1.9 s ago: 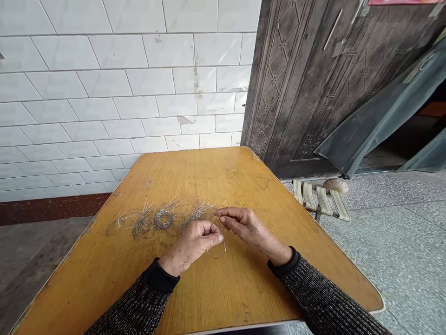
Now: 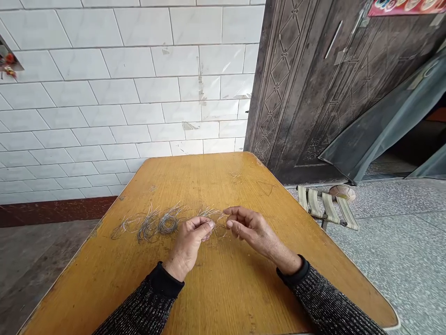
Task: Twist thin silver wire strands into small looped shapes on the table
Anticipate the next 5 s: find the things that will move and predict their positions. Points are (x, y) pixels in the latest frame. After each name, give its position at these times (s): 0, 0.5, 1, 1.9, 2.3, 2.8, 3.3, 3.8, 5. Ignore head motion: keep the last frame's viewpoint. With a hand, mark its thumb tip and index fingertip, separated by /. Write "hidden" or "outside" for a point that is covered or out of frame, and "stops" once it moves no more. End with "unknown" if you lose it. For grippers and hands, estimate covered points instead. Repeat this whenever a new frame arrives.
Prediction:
thin silver wire strand: (221, 226) (220, 227) (220, 227) (221, 229) (221, 228) (225, 235) (224, 248) (218, 230) (218, 233)
left hand: (215, 223)/(213, 229) (217, 226)/(213, 232) (218, 225)/(216, 229) (220, 227)/(220, 230) (221, 227)/(219, 235) (228, 239)/(222, 249) (231, 244)/(229, 251) (219, 224)/(218, 229) (217, 227)/(217, 231)
right hand: (227, 222)/(223, 216) (223, 221)/(227, 223) (222, 220)/(224, 221) (217, 225)/(223, 228) (224, 217)/(223, 212) (226, 222)/(230, 230) (224, 227)/(224, 232) (220, 222)/(224, 227) (218, 228)/(230, 235)

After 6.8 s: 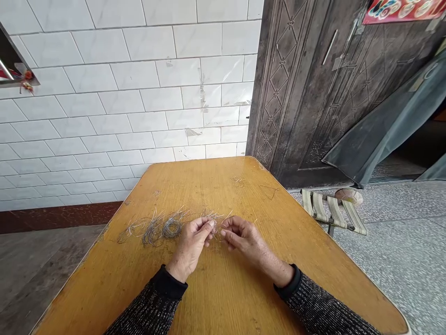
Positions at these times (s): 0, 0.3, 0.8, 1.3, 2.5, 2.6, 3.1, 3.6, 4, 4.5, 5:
thin silver wire strand: (219, 229) (220, 228) (220, 227) (235, 217) (242, 187) (243, 188) (239, 183) stops
left hand: (216, 222)/(217, 229) (205, 214)/(216, 221) (204, 214)/(214, 219) (202, 215)/(210, 219) (205, 217)/(214, 225) (201, 215)/(209, 223) (189, 210)/(196, 213) (196, 211)/(203, 216) (224, 230)/(228, 229) (218, 223)/(222, 227) (225, 227)/(226, 226)
right hand: (220, 231)/(222, 230) (219, 228)/(225, 231) (222, 224)/(224, 230) (237, 202)/(240, 208) (240, 181)/(242, 181) (242, 180)/(243, 181) (238, 224)/(236, 226) (244, 226)/(242, 231) (242, 231)/(244, 234) (238, 214)/(234, 213) (229, 223)/(225, 226)

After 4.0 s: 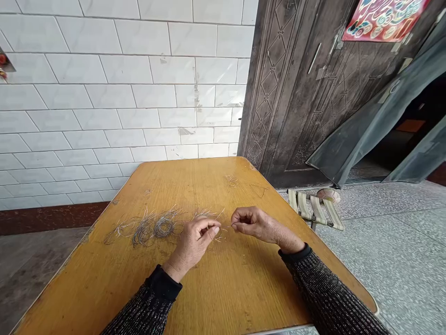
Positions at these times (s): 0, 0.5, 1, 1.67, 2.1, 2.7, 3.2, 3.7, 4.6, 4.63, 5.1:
thin silver wire strand: (224, 230) (218, 225) (220, 226) (219, 226) (215, 227) (215, 227) (217, 239) (211, 239) (208, 236) (208, 236) (205, 225)
left hand: (218, 227)/(222, 227) (212, 221)/(216, 225) (219, 224)/(220, 224) (217, 224)/(217, 222) (210, 219)/(210, 223) (210, 220)/(213, 217) (211, 219)/(209, 220) (203, 216)/(203, 217) (199, 214)/(199, 213) (199, 214)/(198, 213) (193, 214)/(194, 212)
right hand: (235, 228)/(237, 231) (231, 213)/(227, 211) (222, 221)/(218, 225) (221, 220)/(220, 224) (229, 224)/(224, 230) (222, 225)/(225, 232) (218, 231)/(214, 223) (214, 254)/(206, 244) (216, 262)/(206, 251) (216, 261)/(206, 251) (219, 259)/(207, 251)

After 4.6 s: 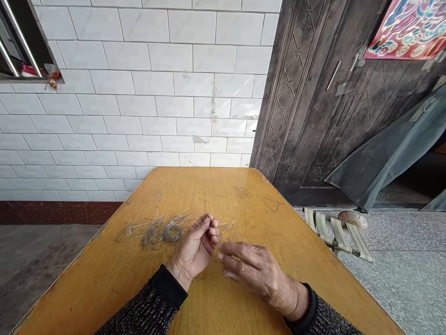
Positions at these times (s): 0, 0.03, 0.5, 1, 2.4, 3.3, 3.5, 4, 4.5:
thin silver wire strand: (220, 244) (220, 243) (217, 232) (219, 236) (229, 244) (228, 249) (228, 250) (228, 248) (227, 246)
left hand: (211, 220)/(211, 219) (211, 220)/(210, 218) (206, 218)/(207, 217) (218, 227)/(215, 224) (225, 242)/(228, 240) (226, 247)/(225, 251) (227, 248)/(225, 251) (232, 248)/(226, 250) (234, 245)/(229, 255)
right hand: (226, 272)/(217, 259) (227, 272)/(217, 258) (231, 269)/(219, 259) (227, 274)/(223, 269) (238, 234)/(238, 233) (243, 249)/(230, 247) (242, 253)/(230, 249) (243, 248)/(232, 247) (239, 254)/(230, 250)

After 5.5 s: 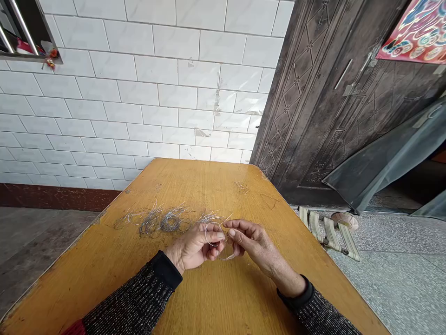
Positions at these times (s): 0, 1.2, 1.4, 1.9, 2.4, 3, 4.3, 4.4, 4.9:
thin silver wire strand: (220, 239) (222, 230) (221, 227) (224, 232) (225, 234) (227, 237) (228, 255) (227, 255) (229, 240)
left hand: (225, 234)/(221, 239) (222, 225)/(220, 229) (221, 222)/(219, 225) (224, 231)/(222, 235) (227, 233)/(227, 237) (231, 235)/(227, 241) (234, 253)/(229, 258) (233, 254)/(230, 259) (230, 244)/(228, 250)
right hand: (228, 231)/(223, 231) (226, 231)/(226, 235) (227, 231)/(227, 234) (232, 232)/(227, 238) (232, 232)/(226, 237) (230, 235)/(223, 240) (229, 232)/(226, 237) (230, 231)/(231, 243) (231, 223)/(234, 235)

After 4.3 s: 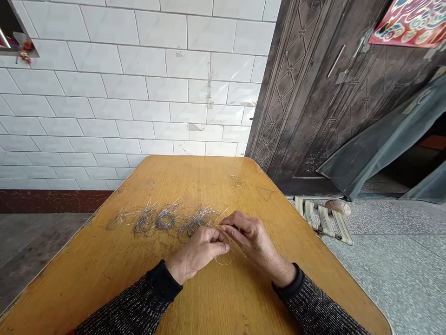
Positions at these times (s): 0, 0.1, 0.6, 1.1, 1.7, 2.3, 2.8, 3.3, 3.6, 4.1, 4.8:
thin silver wire strand: (224, 249) (223, 250) (224, 234) (218, 236) (224, 228) (224, 236) (226, 234) (224, 234) (224, 233) (226, 229) (224, 232)
left hand: (229, 247)/(224, 253) (229, 249)/(226, 253) (225, 238)/(223, 244) (219, 232)/(215, 235) (224, 233)/(224, 226) (227, 238)/(224, 242) (230, 238)/(226, 242) (227, 231)/(223, 240) (228, 230)/(225, 238) (231, 236)/(228, 238) (226, 233)/(222, 240)
right hand: (224, 227)/(221, 231) (225, 226)/(226, 237) (226, 218)/(229, 229) (219, 237)/(222, 238) (226, 217)/(230, 226) (223, 222)/(228, 229) (223, 218)/(231, 228) (229, 213)/(235, 226) (230, 212)/(237, 225) (229, 212)/(235, 225) (227, 217)/(231, 225)

